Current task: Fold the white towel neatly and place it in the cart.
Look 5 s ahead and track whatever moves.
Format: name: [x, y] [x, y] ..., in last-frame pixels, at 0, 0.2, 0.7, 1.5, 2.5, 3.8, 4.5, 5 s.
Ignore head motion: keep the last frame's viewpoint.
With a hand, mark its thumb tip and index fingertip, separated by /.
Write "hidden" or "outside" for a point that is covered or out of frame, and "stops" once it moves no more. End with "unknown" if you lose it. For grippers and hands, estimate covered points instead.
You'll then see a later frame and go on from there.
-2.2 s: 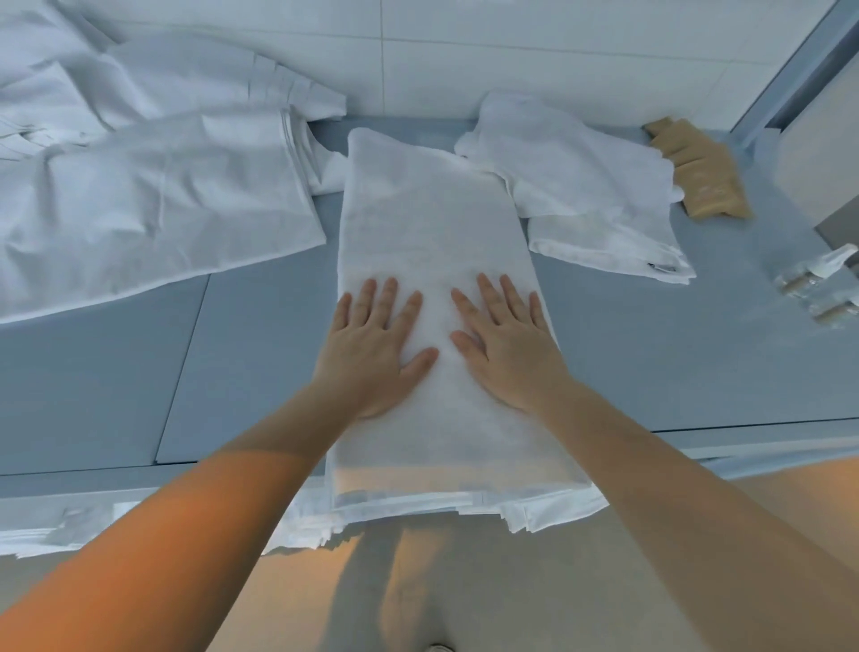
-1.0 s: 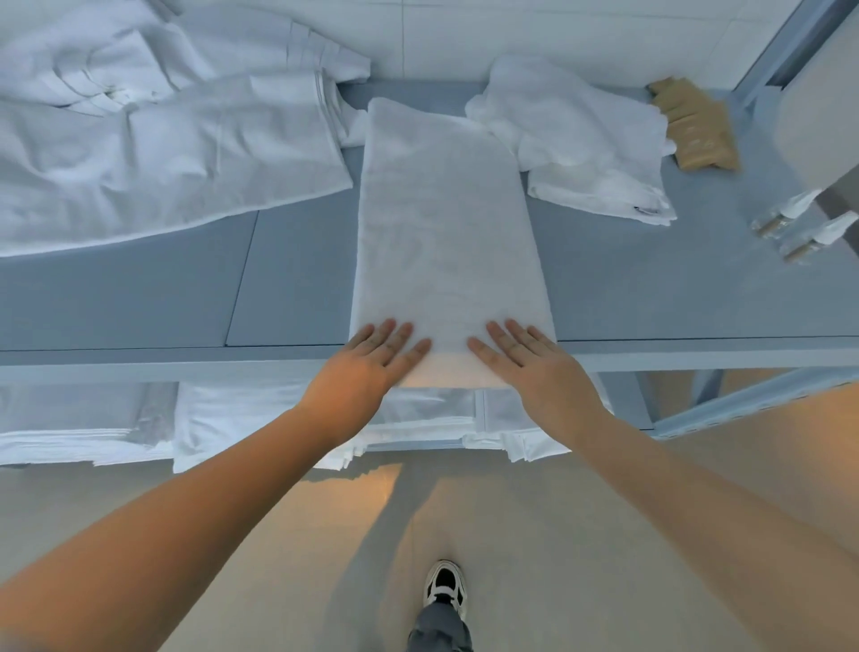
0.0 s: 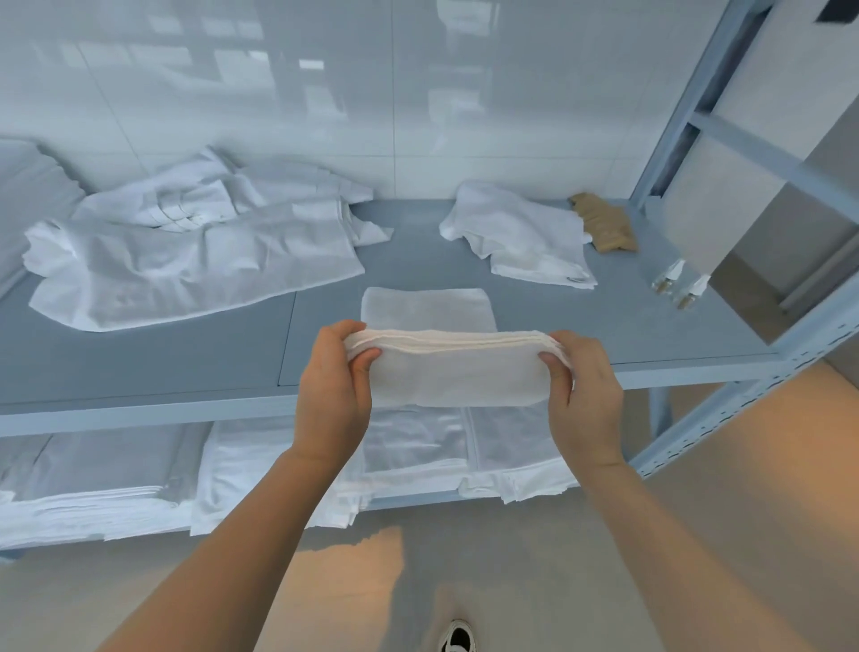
white towel: [450, 360] [460, 323] [440, 345] [438, 349] [432, 320] [471, 328] [600, 330] [625, 310]
left hand: [363, 346]/[358, 327] [364, 286]/[347, 258] [380, 288]/[375, 291] [420, 316]/[423, 293] [399, 294]/[396, 276] [469, 327]/[453, 299] [604, 320]/[583, 293] [631, 304]/[607, 277]
right hand: [556, 354]/[552, 340] [557, 292]/[556, 275] [489, 282]/[497, 290] [456, 312]/[457, 289] [469, 290]/[478, 273] [490, 314]/[503, 293] [612, 315]/[621, 291] [637, 298]/[643, 275]

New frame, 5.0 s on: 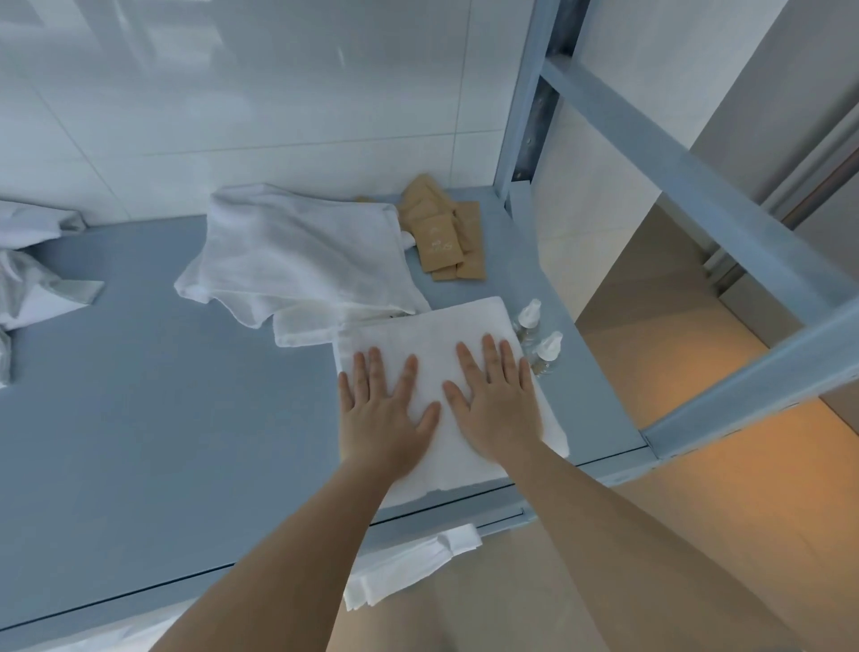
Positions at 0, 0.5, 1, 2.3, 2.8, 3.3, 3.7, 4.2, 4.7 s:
white towel: [443, 393] [446, 382] [448, 389] [484, 399] stops
white towel with label: [306, 262] [306, 262] [306, 262] [306, 262] [271, 257] [196, 324] [140, 420] [85, 492] outside
left hand: [434, 400]/[408, 350] [435, 383]/[412, 337] [357, 436]/[335, 396] [180, 368]/[161, 319] [234, 345]/[197, 272] [178, 441]/[148, 373] [114, 572]/[83, 489] outside outside
right hand: [451, 381]/[464, 338] [454, 367]/[468, 327] [456, 396]/[467, 361] [238, 349]/[263, 298] [239, 320]/[239, 292] [177, 421]/[169, 381] [119, 555]/[107, 501] [220, 574]/[198, 508] outside

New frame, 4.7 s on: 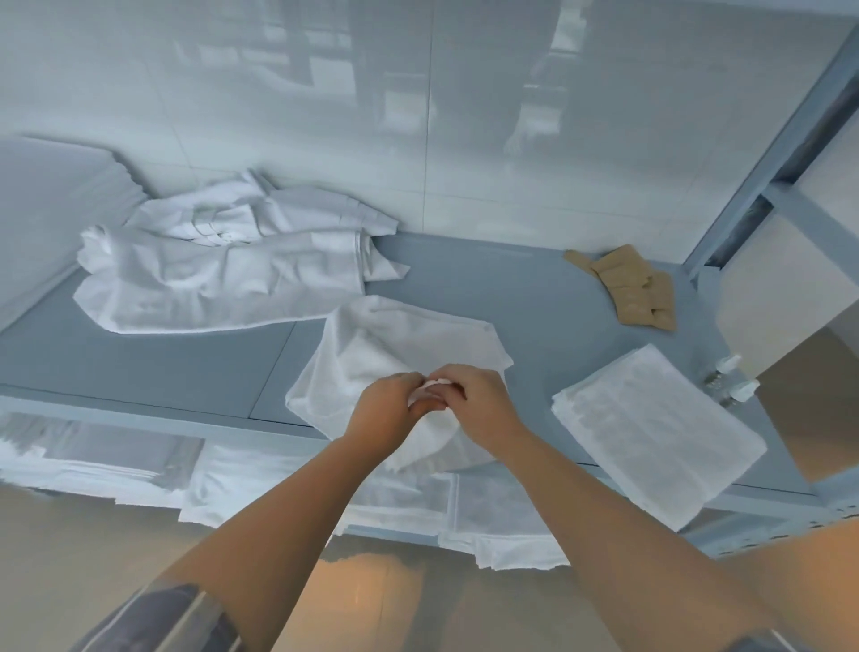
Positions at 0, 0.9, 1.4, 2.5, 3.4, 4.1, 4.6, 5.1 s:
white towel with label: [400, 370] [89, 529] [31, 503] [122, 491] [179, 450] [162, 453] [184, 463] [173, 467]
left hand: [444, 394]/[426, 399] outside outside outside outside outside outside outside
right hand: [438, 384]/[426, 385] outside [68, 181]/[71, 201] outside [123, 222]/[156, 224] [136, 194]/[163, 215] [238, 242]/[268, 231] [136, 262]/[148, 279]

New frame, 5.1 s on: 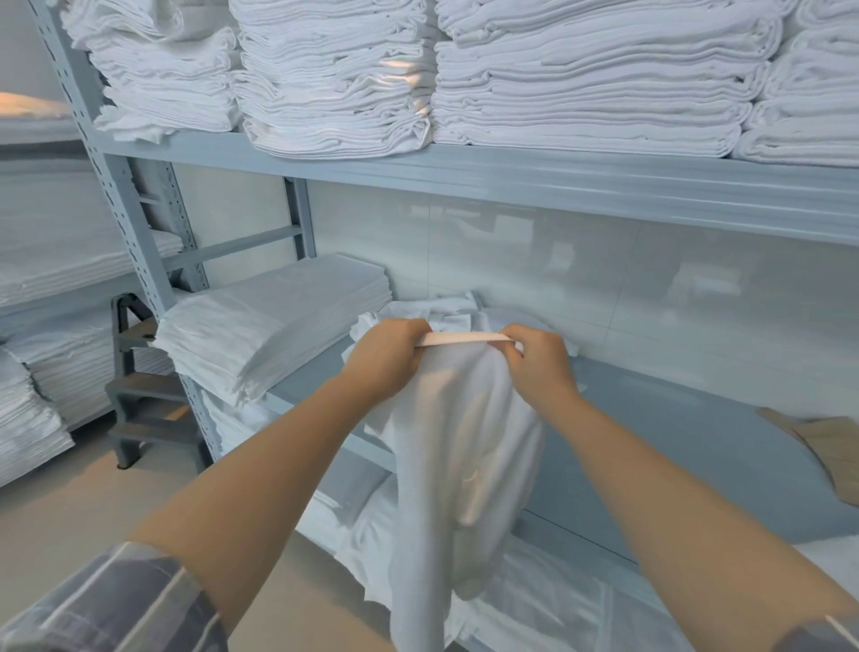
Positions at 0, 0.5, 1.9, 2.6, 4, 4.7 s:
white towel with label: [456, 470] [457, 472] [429, 495] [407, 495] [333, 467] [492, 511]
left hand: [413, 338]/[421, 342] [381, 336]/[379, 346] [417, 348]/[432, 353] [363, 314]/[373, 312] [112, 368]/[119, 358] [347, 392]/[352, 395]
right hand: [495, 337]/[493, 348] [523, 336]/[529, 349] [433, 369]/[435, 346] [399, 370]/[400, 356] [514, 383]/[513, 383] [701, 501]/[709, 494]

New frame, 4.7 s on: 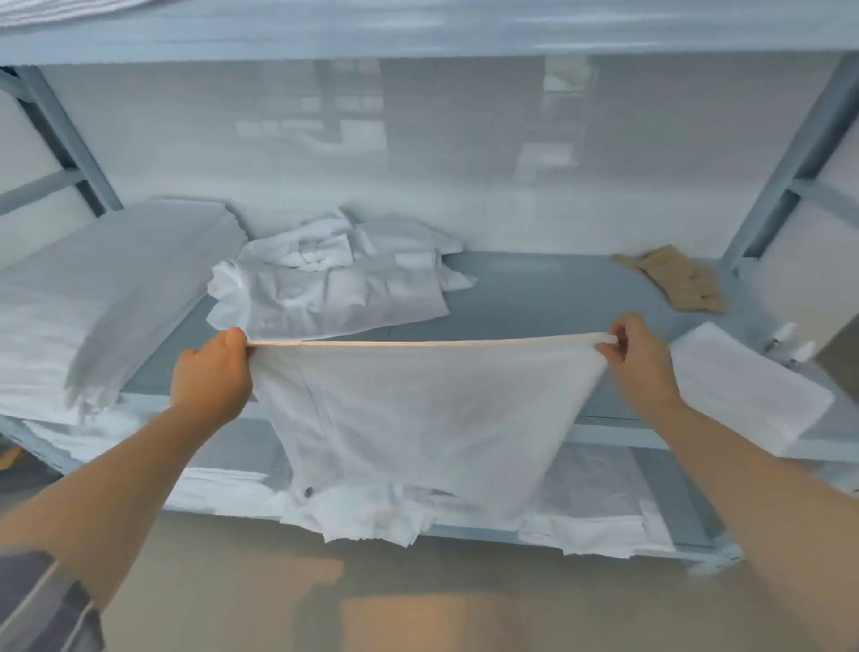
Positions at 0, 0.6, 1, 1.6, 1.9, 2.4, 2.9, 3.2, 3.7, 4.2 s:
white towel with label: [429, 423] [510, 377] [525, 352] [541, 349] [534, 352] [504, 359] [434, 354] [440, 356] [516, 395] [543, 354]
left hand: [226, 360]/[234, 362] [354, 297]/[355, 301] [380, 281]/[386, 281] [518, 260]/[523, 252] [534, 258]/[542, 253] [500, 266]/[511, 259] [405, 252]/[424, 241] [370, 268]/[392, 270] [439, 299]/[455, 287] [480, 256]/[499, 244]
right hand: [601, 345]/[606, 337] [685, 298]/[679, 298] [674, 277]/[670, 280] [582, 262]/[592, 265] [542, 254]/[542, 263] [557, 278]/[530, 253] [541, 291]/[543, 287] [535, 312]/[542, 305] [613, 304]/[631, 310] [618, 249]/[619, 246]

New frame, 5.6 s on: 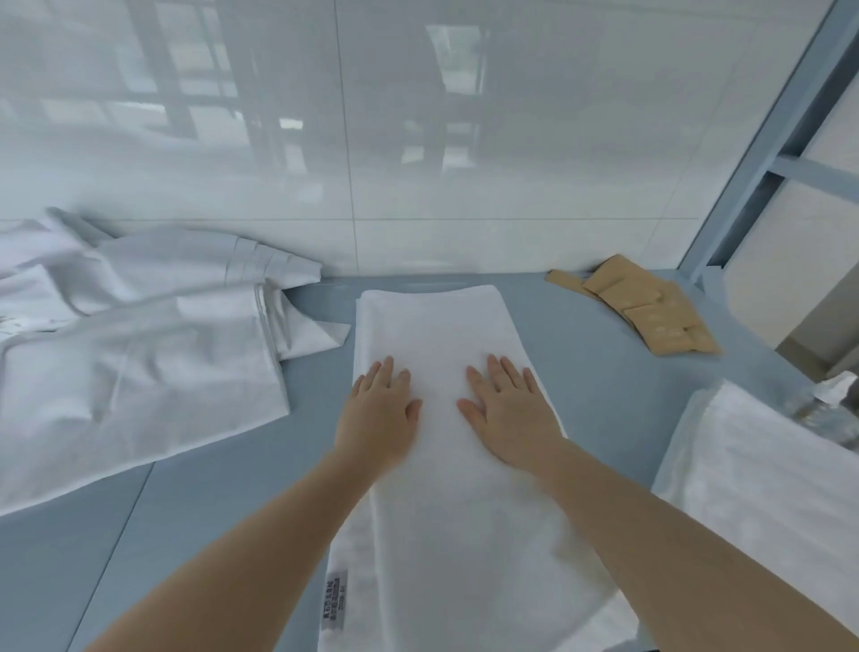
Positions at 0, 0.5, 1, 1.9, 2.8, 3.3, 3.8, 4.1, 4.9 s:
white towel with label: [454, 457] [472, 470] [479, 472] [494, 505] [478, 504] [473, 507] [465, 487] [473, 484] [482, 498]
left hand: [416, 395]/[403, 363] outside/[468, 562] outside/[432, 588] outside [368, 518]/[385, 482] [376, 417]/[381, 401] [352, 394]/[360, 378] [352, 397]/[366, 374] [367, 383]/[368, 361]
right hand: [462, 398]/[470, 362] [612, 610]/[591, 524] [646, 639]/[662, 629] outside/[583, 609] [473, 567]/[470, 490] [417, 447]/[415, 396] [409, 387]/[403, 372] [398, 409]/[403, 379] [406, 464]/[407, 445]

